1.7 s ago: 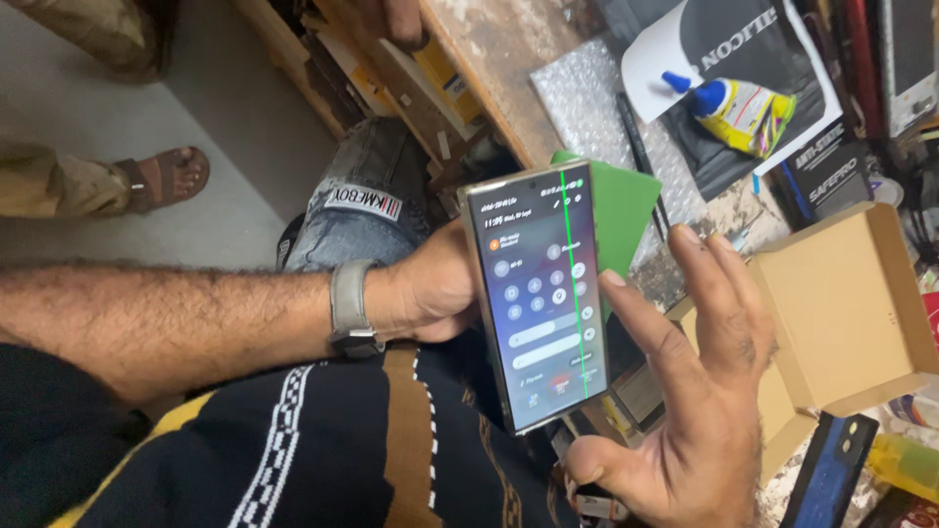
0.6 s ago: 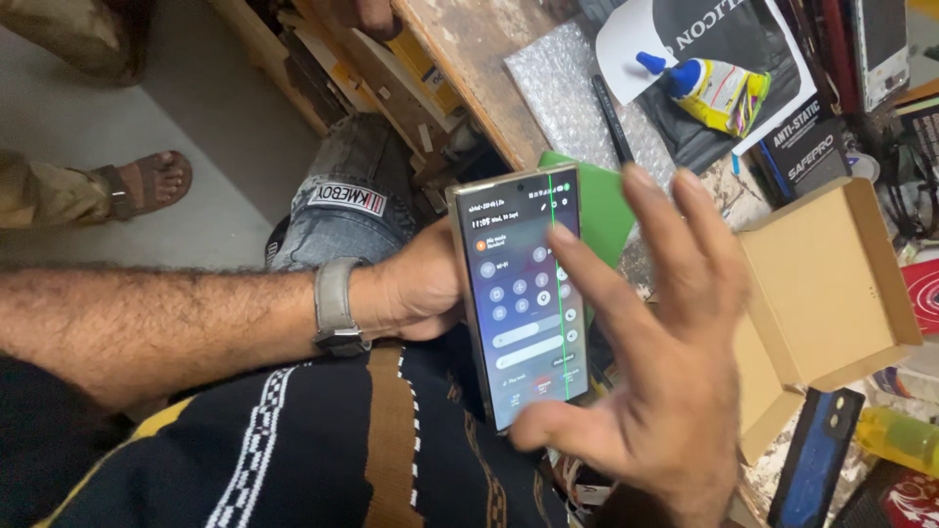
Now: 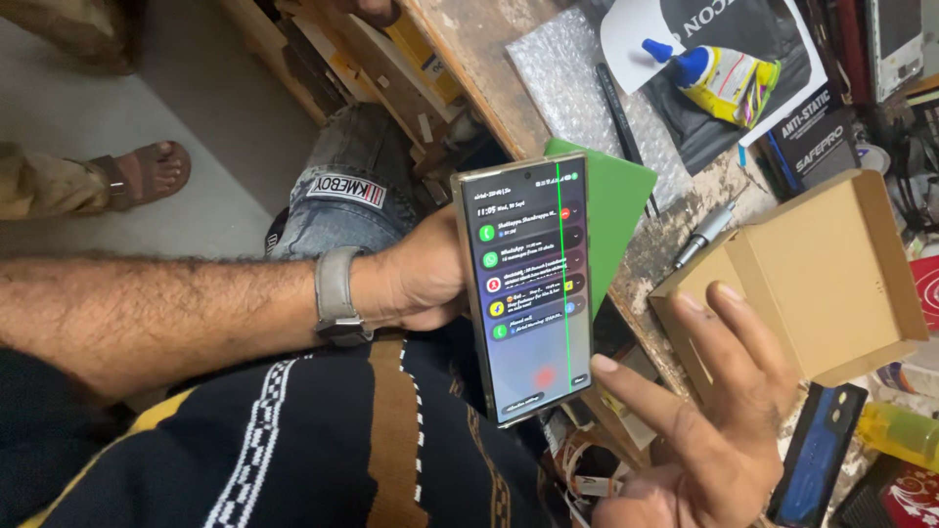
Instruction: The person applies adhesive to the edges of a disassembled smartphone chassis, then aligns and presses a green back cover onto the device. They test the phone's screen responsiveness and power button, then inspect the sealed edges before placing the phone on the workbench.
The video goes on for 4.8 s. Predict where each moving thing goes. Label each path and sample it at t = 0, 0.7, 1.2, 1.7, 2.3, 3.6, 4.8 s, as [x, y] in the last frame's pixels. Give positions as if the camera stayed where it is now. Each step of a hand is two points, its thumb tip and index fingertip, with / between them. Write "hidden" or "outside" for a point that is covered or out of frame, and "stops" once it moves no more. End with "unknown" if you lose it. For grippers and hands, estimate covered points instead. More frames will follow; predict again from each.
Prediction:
smartphone with green-lined screen in clear case: [528, 289] [527, 272] [526, 279] [521, 274] [519, 269] [513, 241] [511, 257]
green Motorola smartphone: [599, 235] [599, 214] [599, 211] [593, 216] [589, 207] [587, 182] [592, 205]
left hand: [536, 247]/[561, 230] [530, 220]/[561, 213] [520, 197]/[557, 205] [520, 196]/[555, 205] [524, 209]/[552, 202] [513, 183]/[546, 174] [518, 207]/[545, 198]
right hand: [607, 465]/[612, 360] [559, 519]/[606, 380] [577, 432]/[575, 398] [544, 513]/[578, 394] [514, 470]/[579, 325] [542, 483]/[616, 345] [535, 469]/[580, 327]

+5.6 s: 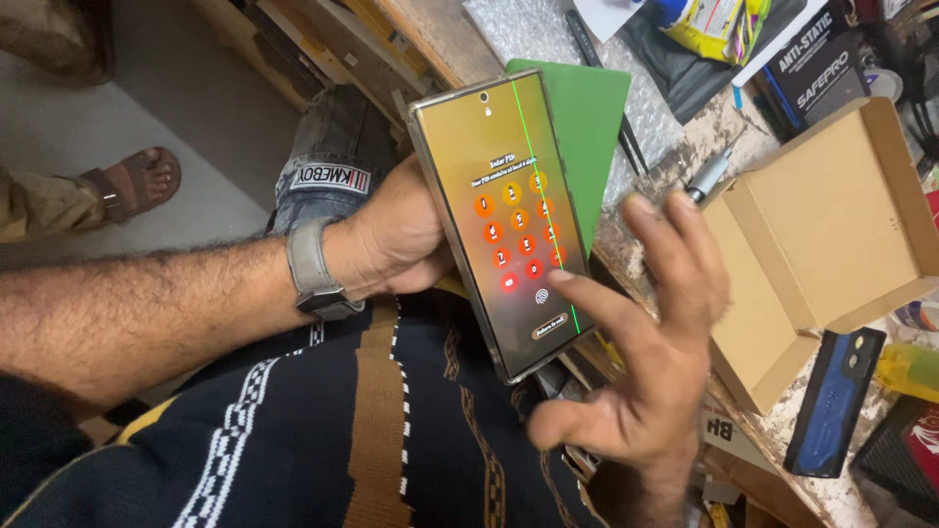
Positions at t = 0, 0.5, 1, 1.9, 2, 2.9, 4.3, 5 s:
left hand: [510, 173]/[537, 142] [504, 172]/[535, 143] [504, 176]/[534, 161] [503, 193]/[533, 135] [503, 186]/[530, 128] [508, 180]/[538, 129] [500, 148]/[538, 148] [509, 162]/[541, 136]
right hand: [518, 429]/[562, 273] [445, 385]/[487, 208] [542, 413]/[592, 255] [549, 444]/[638, 290] [550, 447]/[639, 297] [533, 467]/[591, 319] [554, 457]/[600, 308] [528, 436]/[631, 296]

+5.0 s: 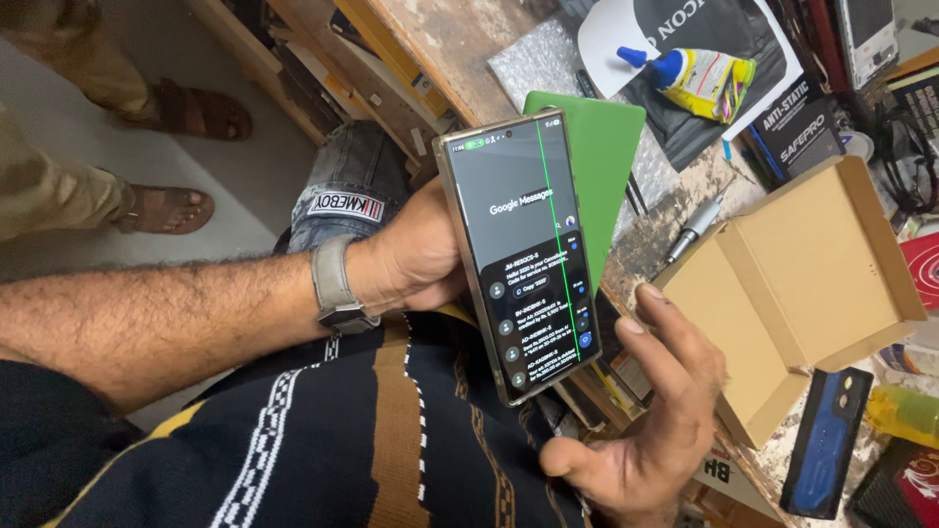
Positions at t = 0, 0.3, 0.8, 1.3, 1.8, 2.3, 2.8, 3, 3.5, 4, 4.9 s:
smartphone with green-lined screen in clear case: [522, 254] [521, 254] [521, 246] [556, 273] hidden hidden hidden hidden hidden hidden hidden
green Motorola smartphone: [590, 191] [589, 188] [578, 184] [552, 215] [592, 236] [674, 319] [707, 290] [709, 289] [694, 279] [696, 274] [696, 246]
left hand: [522, 199]/[551, 177] [524, 197]/[552, 175] [524, 192]/[549, 166] [523, 189]/[548, 142] [585, 198]/[612, 162] [690, 292]/[718, 265] [709, 261]/[738, 246] [713, 264]/[741, 245] [696, 247]/[729, 220] [694, 238]/[727, 212] [720, 259]/[724, 178]
right hand: [535, 453]/[631, 326] [482, 413]/[637, 296] [482, 359]/[631, 253] [560, 394]/[662, 284] [665, 495]/[777, 392] [709, 460]/[766, 429] [759, 355]/[763, 330] [743, 344]/[742, 324] [732, 347]/[744, 317] [730, 350]/[727, 338] [680, 365]/[691, 354]

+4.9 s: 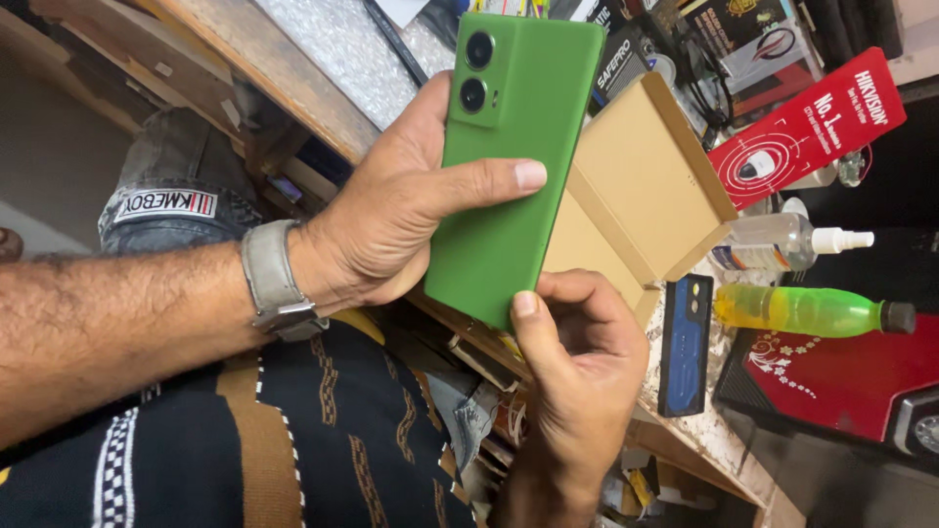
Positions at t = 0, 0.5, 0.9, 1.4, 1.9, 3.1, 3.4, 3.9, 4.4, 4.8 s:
green Motorola smartphone: [512, 172] [517, 213] [516, 227] [516, 221] [516, 226] [548, 229] [544, 221] stops
left hand: [523, 179]/[525, 91] [539, 225]/[535, 164] [531, 246]/[526, 186] [523, 246]/[520, 209] [524, 249]/[523, 208] [525, 241]/[529, 227] [515, 239]/[515, 219] [516, 242]/[505, 216] [513, 235]/[508, 206] [515, 238]/[492, 221]
right hand: [526, 302]/[535, 288] [596, 221]/[612, 187] [621, 194]/[623, 180] [594, 202]/[600, 183] [587, 204]/[593, 185] [606, 232]/[607, 218] [584, 221]/[596, 194] [587, 213]/[580, 194] [566, 208]/[579, 193] [665, 222]/[688, 210]

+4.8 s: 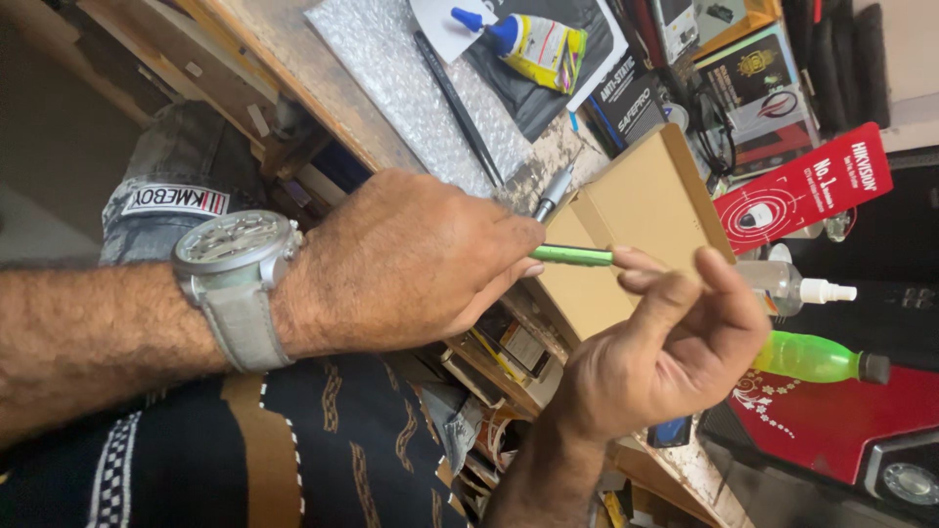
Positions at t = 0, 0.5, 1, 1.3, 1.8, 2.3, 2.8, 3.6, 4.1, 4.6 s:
green Motorola smartphone: [558, 255] [558, 256] [560, 252] [559, 253] [564, 247] [570, 243] [572, 242] [573, 253] [583, 256] [596, 261]
left hand: [530, 276]/[508, 256] [539, 280]/[525, 257] [538, 272]/[519, 256] [539, 274]/[514, 257] [537, 268]/[513, 250] [538, 261]/[523, 241] [540, 262]/[532, 235] [546, 265]/[557, 230] [542, 272]/[527, 255] [543, 264]/[532, 253]
right hand: [680, 275]/[702, 266] [618, 244]/[608, 212] [606, 246]/[634, 219] [622, 255]/[663, 219] [638, 249]/[685, 230] [608, 244]/[600, 214] [636, 255]/[622, 218] [636, 253]/[616, 230] [653, 260]/[635, 246] [688, 270]/[671, 253]

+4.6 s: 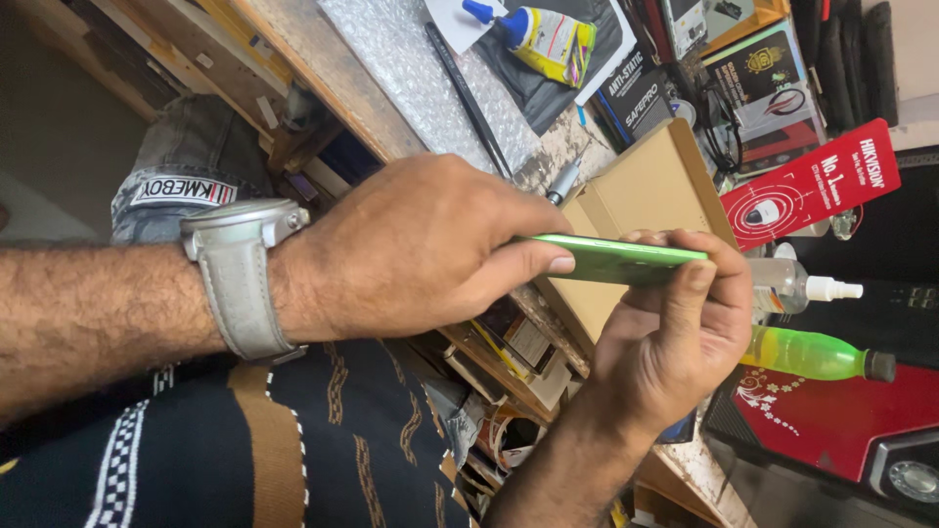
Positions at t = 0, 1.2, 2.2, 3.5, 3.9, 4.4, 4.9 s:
green Motorola smartphone: [613, 261] [592, 277] [544, 263] [480, 291] [501, 286] [501, 282] [468, 282]
left hand: [561, 263]/[548, 252] [536, 253]/[555, 232] [585, 215]/[605, 176] [532, 297]/[530, 288] [518, 322]/[504, 318] [517, 316]/[517, 304] [521, 305]/[505, 292]
right hand: [707, 272]/[689, 254] [681, 316]/[692, 290] [602, 316]/[598, 286] [585, 270]/[584, 253] [555, 292]/[576, 294] [635, 278]/[629, 260] [602, 317]/[642, 301]

